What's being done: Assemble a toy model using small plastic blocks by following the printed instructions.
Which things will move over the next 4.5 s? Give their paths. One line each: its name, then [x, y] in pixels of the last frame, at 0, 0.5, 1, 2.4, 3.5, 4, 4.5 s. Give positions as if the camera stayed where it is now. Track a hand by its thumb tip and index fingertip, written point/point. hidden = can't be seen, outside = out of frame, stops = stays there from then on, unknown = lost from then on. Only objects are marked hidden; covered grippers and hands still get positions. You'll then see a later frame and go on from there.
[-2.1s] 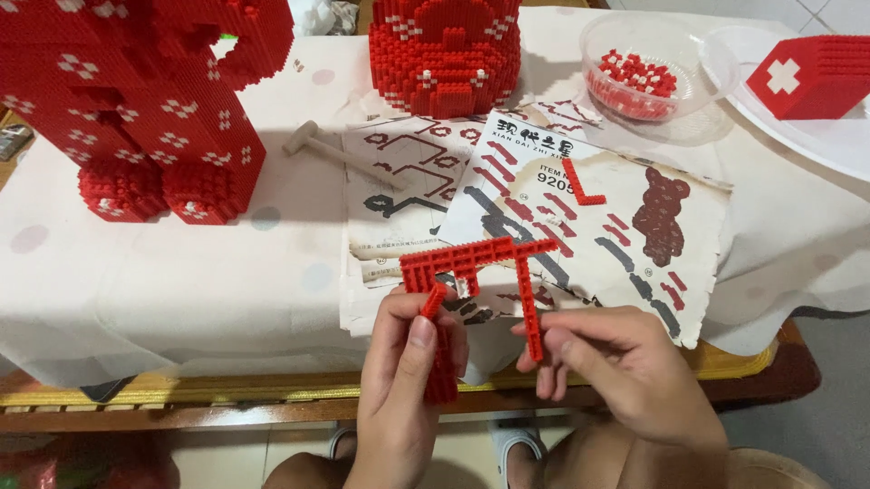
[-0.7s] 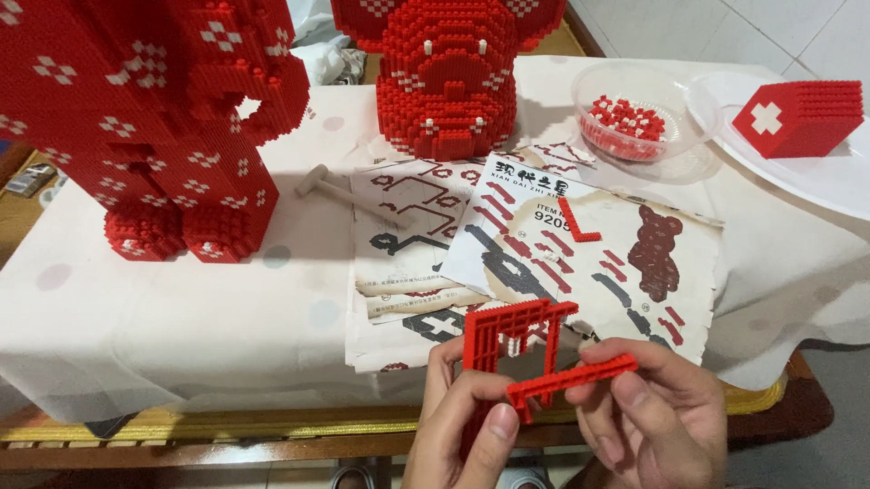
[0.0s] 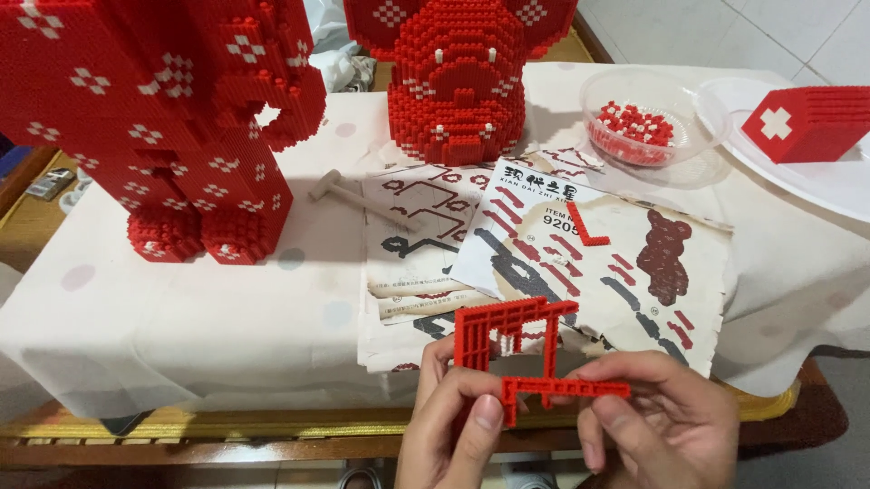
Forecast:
red block frame assembly with white bit: [500, 326] [281, 310] [305, 271] [331, 286] [304, 284] [358, 311] [432, 230]
long red L-shaped block piece: [560, 388] [670, 252] [637, 244] stops
short red L-shaped block piece: [582, 231] [582, 231] [574, 229] [411, 368] [518, 253] [486, 281] [486, 281]
left hand: [492, 398]/[513, 408] [288, 386]/[265, 360] [304, 351]/[259, 301] [388, 368]/[392, 355] [305, 354]/[249, 307] [361, 352]/[347, 305] [444, 272]/[435, 229]
right hand: [602, 398]/[591, 374] [704, 273]/[704, 260] [579, 255]/[590, 238] [470, 370]/[436, 378] [521, 276]/[519, 249] [572, 331]/[541, 327] [748, 293]/[718, 289]

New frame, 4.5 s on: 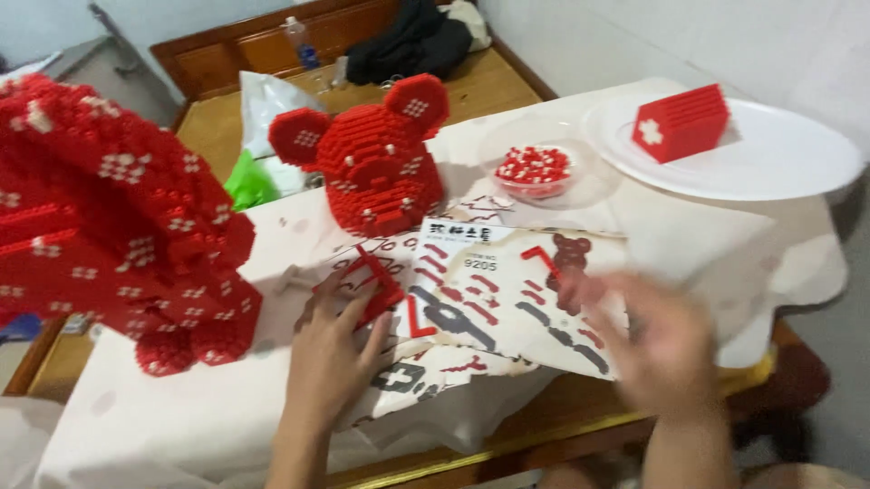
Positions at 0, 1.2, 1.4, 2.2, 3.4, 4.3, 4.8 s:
red block house with white cross: [680, 124] [531, 302] [525, 316] [538, 325] [559, 323] [530, 331] [531, 325]
left hand: [386, 318]/[375, 285] [542, 430]/[513, 386] [543, 410]/[522, 401] [591, 411]/[555, 411] [604, 400]/[593, 384] [541, 409]/[524, 402] [525, 388]/[527, 368]
right hand: [585, 285]/[573, 285] [520, 379]/[521, 360] [551, 363]/[533, 276] [635, 386]/[585, 270] [612, 406]/[610, 273] [565, 410]/[567, 274] [542, 397]/[570, 271]

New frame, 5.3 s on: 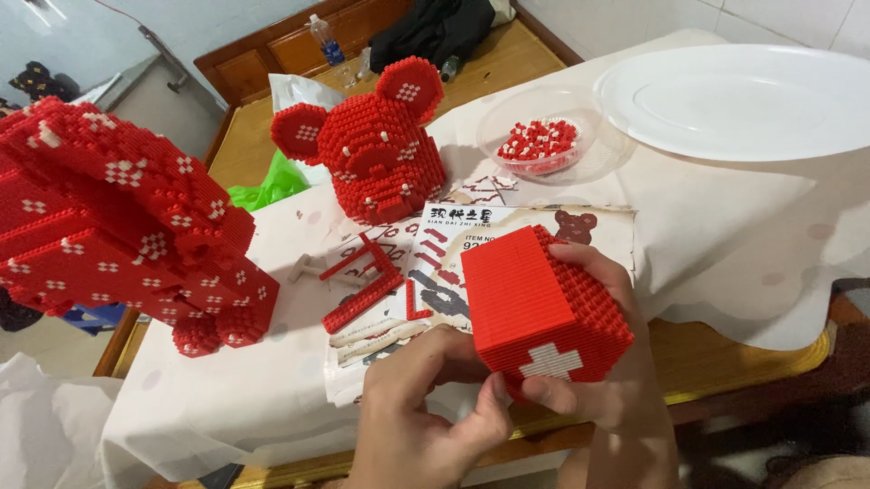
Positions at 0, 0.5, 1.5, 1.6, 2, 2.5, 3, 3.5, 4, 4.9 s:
red block house with white cross: [544, 311] [547, 312] [554, 311] [553, 313] [555, 315] [558, 318] [562, 320] [564, 326] [576, 337] [551, 363]
left hand: [496, 384]/[498, 367] [500, 392]/[488, 380] [511, 383]/[502, 366] [511, 385]/[501, 369] [509, 391]/[501, 370] [514, 400]/[495, 386] [537, 402]/[526, 372] [553, 405]/[532, 402] [568, 411]/[545, 403] [582, 488]/[566, 443]
right hand: [528, 390]/[558, 255] [534, 395]/[563, 257] [542, 396]/[577, 255] [543, 398]/[575, 257] [543, 401]/[576, 261] [549, 409]/[577, 266] [568, 414]/[582, 261] [581, 404]/[579, 268] [605, 413]/[588, 276] [624, 350]/[531, 345]

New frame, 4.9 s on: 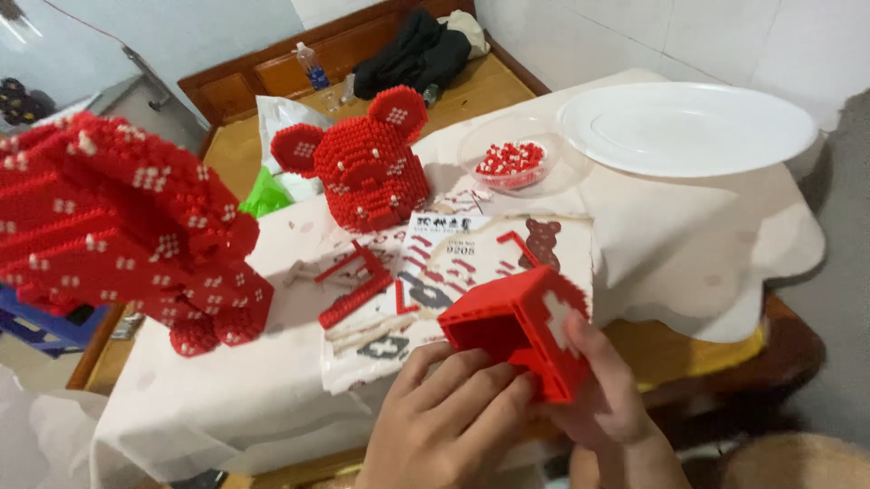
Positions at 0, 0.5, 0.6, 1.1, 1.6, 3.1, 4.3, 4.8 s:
red block house with white cross: [519, 333] outside outside outside outside outside outside outside
left hand: [541, 414]/[529, 384] outside outside outside outside outside outside outside
right hand: [579, 325]/[504, 327] outside outside outside outside outside outside outside

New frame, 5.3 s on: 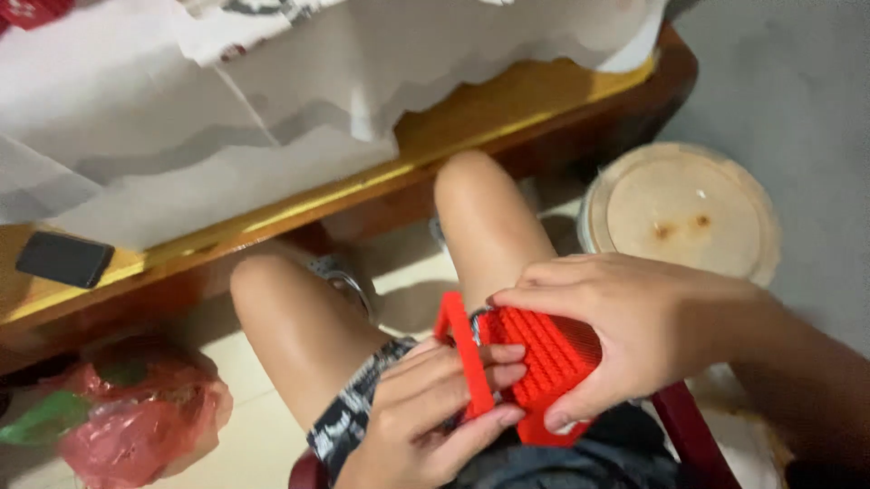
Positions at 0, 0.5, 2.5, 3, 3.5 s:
red block house with white cross: [541, 369] outside outside outside outside
red square block frame: [462, 353] [515, 481] hidden hidden [288, 63]
left hand: [522, 415]/[519, 379] outside unknown
right hand: [555, 429]/[494, 320] outside outside outside [359, 40]/outside

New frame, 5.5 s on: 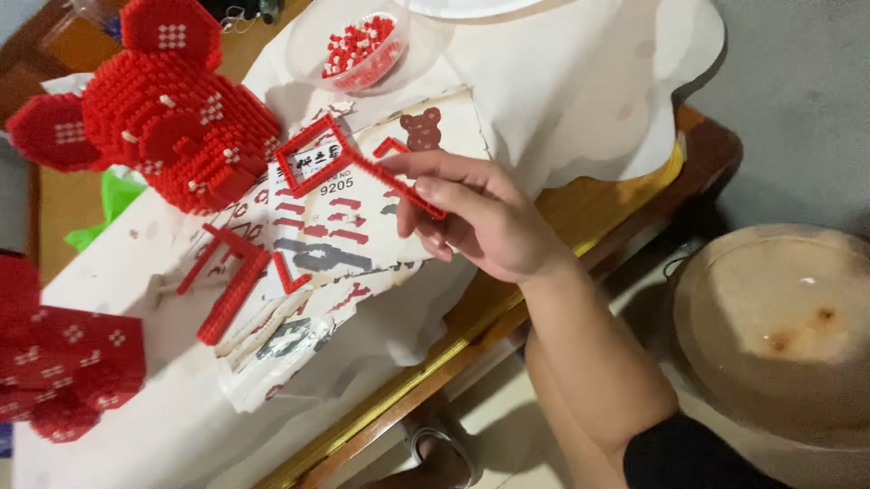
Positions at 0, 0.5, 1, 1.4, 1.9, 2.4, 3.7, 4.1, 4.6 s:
red block frame assembly with white bit: [231, 278] [231, 278] [231, 278] [231, 278] [231, 278] [231, 278] [231, 278] [221, 273] [207, 293]
straight red block strip: [401, 187] [311, 286] [318, 333] [330, 339] [369, 274] [410, 199] [361, 265] [383, 234] [343, 263]
right hand: [420, 189]/[378, 168] [346, 264]/[322, 270] [334, 337]/[325, 325] [354, 341]/[338, 325] [365, 285]/[356, 280] [404, 205]/[392, 175] [372, 262]/[367, 253] [392, 215]/[389, 217] [345, 237]/[342, 246]

